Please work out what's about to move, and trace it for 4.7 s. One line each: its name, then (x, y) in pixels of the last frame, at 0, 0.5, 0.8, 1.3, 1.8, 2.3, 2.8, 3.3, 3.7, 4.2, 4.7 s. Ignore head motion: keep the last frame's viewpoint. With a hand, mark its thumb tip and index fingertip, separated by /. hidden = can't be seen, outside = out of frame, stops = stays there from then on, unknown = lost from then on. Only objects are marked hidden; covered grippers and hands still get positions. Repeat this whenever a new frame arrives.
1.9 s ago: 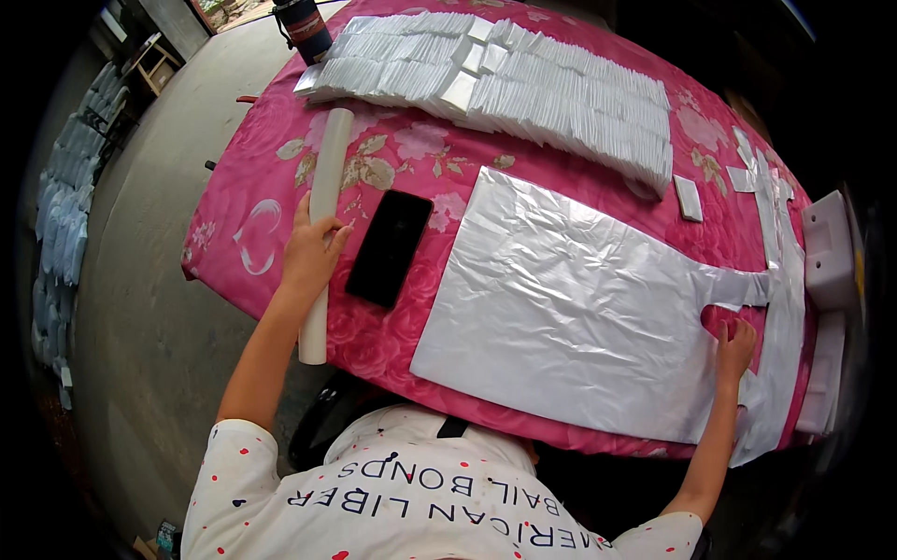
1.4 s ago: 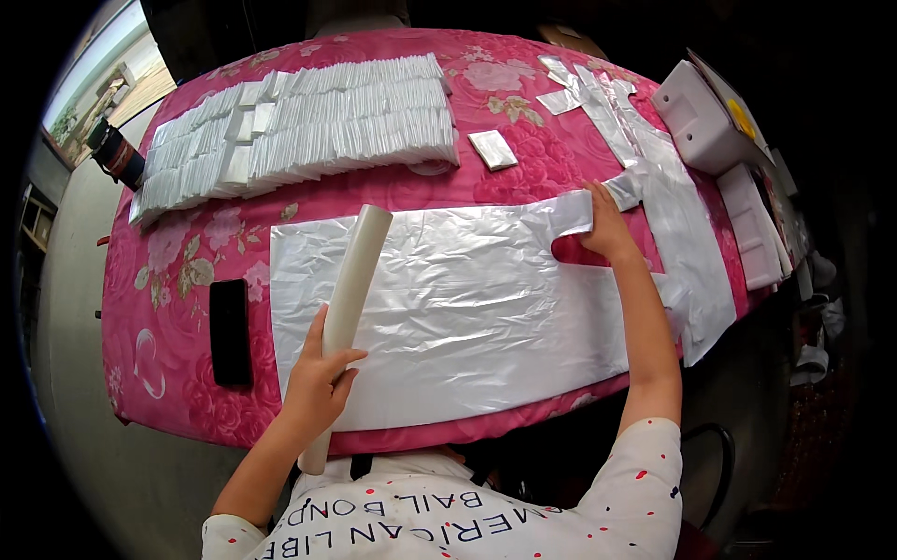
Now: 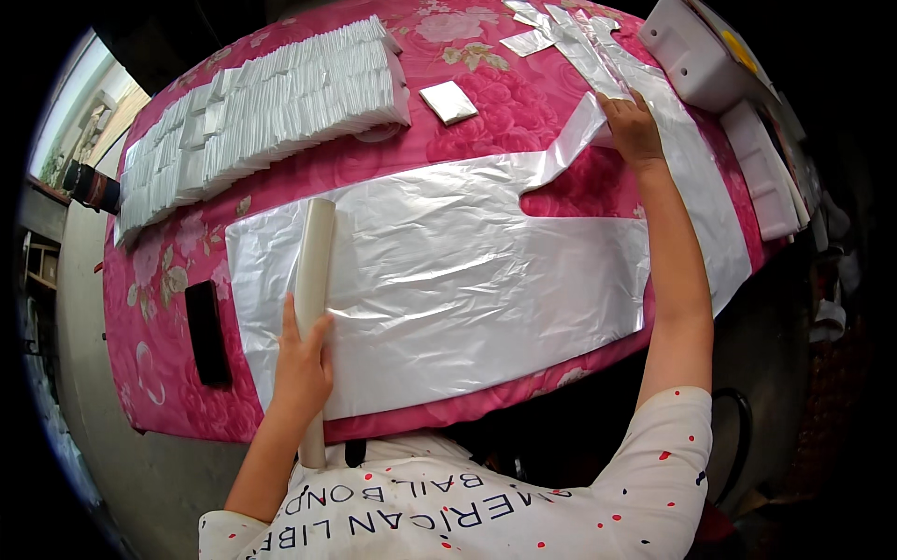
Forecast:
white plastic tube: (310, 329) (308, 330) (303, 334) (375, 331) (404, 333) (392, 313) (392, 313) (392, 313) (393, 314) (629, 247) (447, 312)
thin white plastic bag: (437, 287) (439, 288) (444, 284) (434, 289) (434, 289) (441, 279) (445, 288) (441, 287) (409, 294) stops
left hand: (320, 352)/(330, 318) (317, 353)/(326, 319) (321, 350)/(327, 311) (390, 326)/(377, 282) (341, 323)/(319, 277) (336, 334)/(310, 285) (331, 343)/(306, 292) (333, 341)/(305, 291) unknown
right hand: (615, 112)/(603, 95) (655, 156)/(658, 137) (636, 264)/(642, 236) (441, 419)/(460, 362) (416, 387)/(417, 314) (587, 148)/(581, 176) (632, 110)/(626, 109) (631, 141)/(663, 133) (397, 361)/(405, 288) (622, 269)/(648, 223) (461, 366)/(471, 295)

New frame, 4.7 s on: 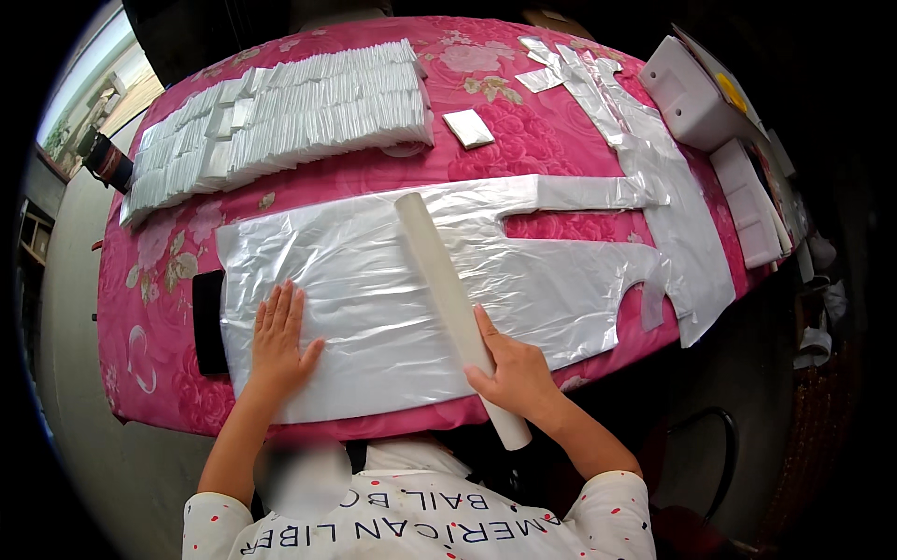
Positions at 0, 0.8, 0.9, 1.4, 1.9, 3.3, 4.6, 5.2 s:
white plastic tube: (457, 319) (461, 311) (461, 311) (475, 310) (488, 310) (490, 308) (501, 313) (502, 312)
left hand: (319, 342)/(298, 291) (316, 342)/(295, 292) (316, 343)/(295, 293) (506, 369)/(507, 312) (518, 367)/(525, 311) (429, 334)/(434, 336) (484, 342)/(475, 292) (488, 344)/(480, 294)
right hand: (469, 369)/(483, 302) (656, 279)/(671, 267) (660, 276)/(676, 260) (633, 271)/(639, 252) (614, 282)/(626, 285) (571, 341)/(576, 349) (506, 364)/(522, 379) (651, 180)/(644, 164)

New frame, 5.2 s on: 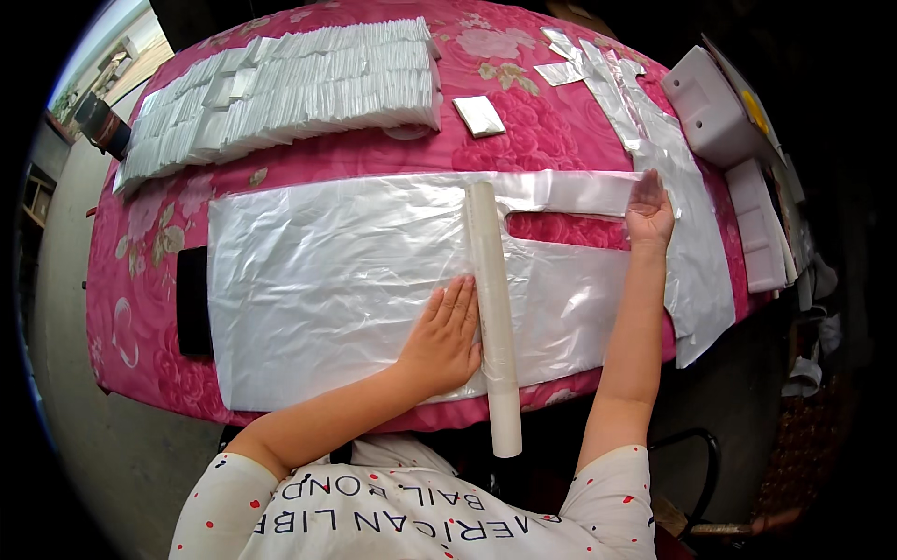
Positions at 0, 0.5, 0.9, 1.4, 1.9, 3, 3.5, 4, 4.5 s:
white plastic tube: (495, 316) (495, 316) (495, 316) (491, 313) (347, 335) (272, 325) (242, 325) (225, 330) (257, 323)
thin white plastic bag: (421, 287) (369, 285) (341, 291) (345, 294) (303, 313) (254, 307) (228, 302) (214, 298) (250, 280)
black smartphone: (193, 302) (193, 302) (193, 302) (193, 302) (193, 302) (193, 303) (171, 314) stops
left hand: (477, 345)/(472, 292) (474, 337)/(468, 286) (473, 334)/(465, 280) (436, 204)/(455, 218) (241, 344)/(257, 332) (224, 345)/(172, 309) (196, 384)/(155, 351) (247, 458)/(247, 416) (228, 467)/(267, 422)
right hand: (663, 190)/(657, 173) (273, 299)/(264, 269) (380, 341)/(366, 294) (502, 365)/(499, 316) (324, 440)/(291, 402) (287, 351)/(259, 314) (238, 351)/(212, 316) (191, 305)/(214, 260) (221, 267)/(247, 234)

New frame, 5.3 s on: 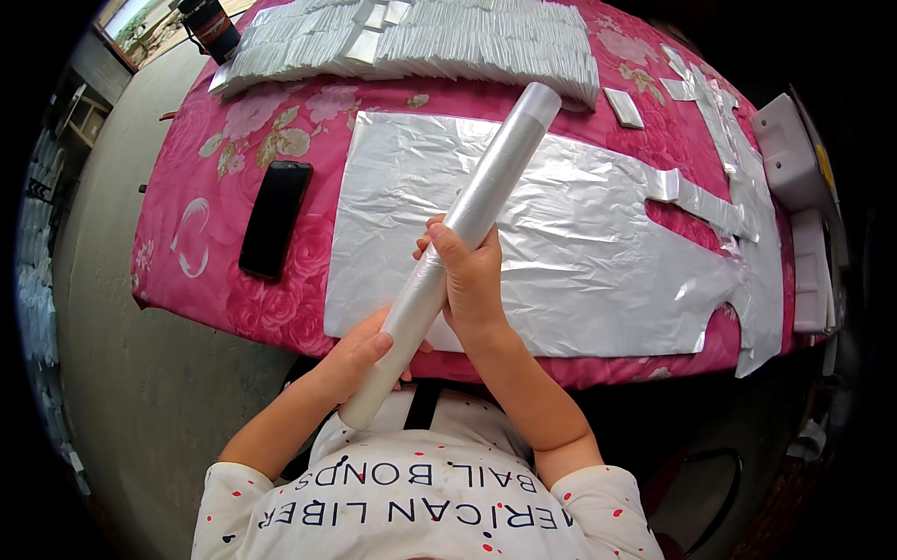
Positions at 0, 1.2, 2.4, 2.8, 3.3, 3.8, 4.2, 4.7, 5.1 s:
white plastic tube: (448, 258) (402, 316) (491, 280) (493, 282) (520, 274) (526, 295) (519, 181) (524, 161) (524, 161)
thin white plastic bag: (479, 203) (430, 277) (515, 237) (519, 233) (502, 230) (500, 241) (491, 256) (493, 262) (495, 276)
left hand: (391, 331)/(421, 316) (361, 391)/(376, 381) (472, 316)/(501, 264) (475, 390)/(494, 321) (488, 401)/(501, 342) (472, 387)/(497, 333) (473, 376)/(501, 344) (451, 377)/(480, 354) (468, 359)/(494, 302)
right hand: (436, 225)/(453, 208) (482, 200)/(483, 210) (576, 158)/(574, 160) (581, 149)/(577, 148) (549, 301)/(545, 258) (562, 313)/(551, 275) (544, 201)/(528, 167) (526, 319)/(483, 291) (515, 315)/(497, 290)

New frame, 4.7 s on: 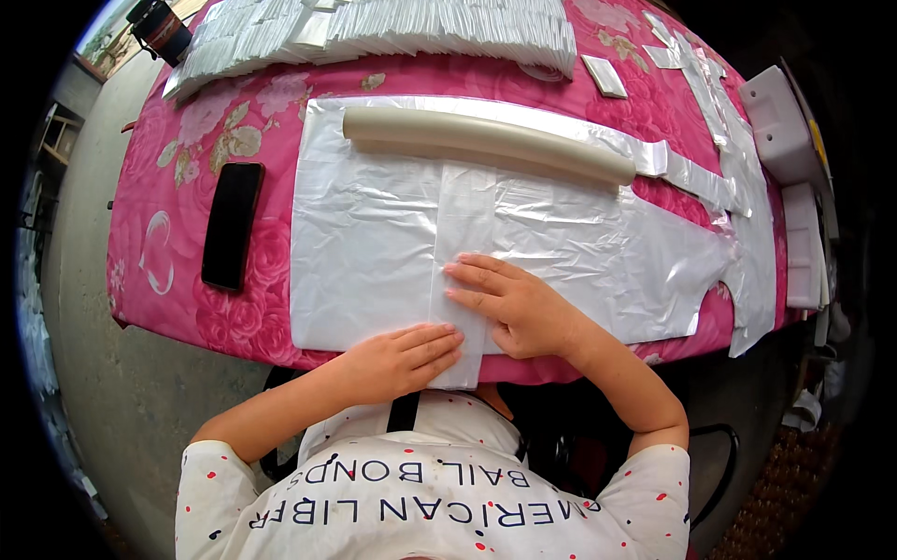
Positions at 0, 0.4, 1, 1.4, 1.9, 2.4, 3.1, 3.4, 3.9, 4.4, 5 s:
thin white plastic bag: (464, 252) (466, 268) (471, 210) (471, 218) (463, 254) (461, 215) (472, 218) (472, 221) hidden hidden (609, 74)
left hand: (428, 377)/(457, 352) (443, 359)/(466, 297) (460, 294)/(462, 233) (456, 275)/(463, 223) (433, 307)/(460, 266) (440, 229)/(416, 177) (496, 274)/(468, 179) (489, 265)/(455, 173) (341, 378)/(356, 375) (348, 391)/(346, 384) (381, 382)/(383, 355)
right hand: (504, 312)/(454, 286) (491, 307)/(470, 283) (482, 239)/(492, 259) (492, 262)/(485, 219) (489, 272)/(472, 260) (481, 220)/(491, 241) (479, 226)/(494, 239) (494, 246)/(511, 235) (349, 297)/(362, 236) (364, 384)/(362, 376) (617, 81)/(624, 85)

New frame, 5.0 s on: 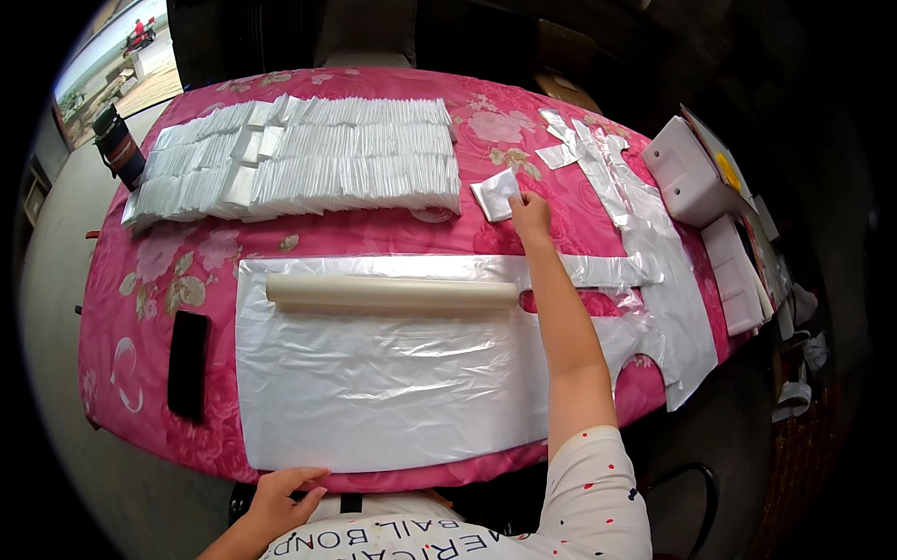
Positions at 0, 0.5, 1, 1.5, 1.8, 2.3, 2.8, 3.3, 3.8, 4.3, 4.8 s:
white plastic tube: (392, 294) (369, 291) (385, 344) (375, 378) (380, 374) stops
black armchair: (238, 501) (238, 501) (238, 501) (238, 501) (238, 501) (238, 501) (239, 513) (241, 502) (240, 500) (242, 518) (227, 556)
left hand: (324, 494)/(322, 473) (253, 400)/(240, 368) (257, 368)/(227, 335) (240, 349)/(238, 342) (225, 384)/(216, 356) (249, 535)/(222, 502) (258, 520)/(226, 493) (256, 509)/(235, 484) (255, 515)/(236, 489) (258, 535)/(240, 519) outside
right hand: (508, 196)/(516, 197) (464, 303)/(463, 270) (436, 408)/(431, 338) (386, 454)/(408, 389) (464, 458)/(486, 421) (516, 522)/(533, 498) (499, 528)/(518, 489) (501, 527)/(518, 492) (502, 533)/(517, 496) (499, 552)/(513, 512) outside/(495, 547)

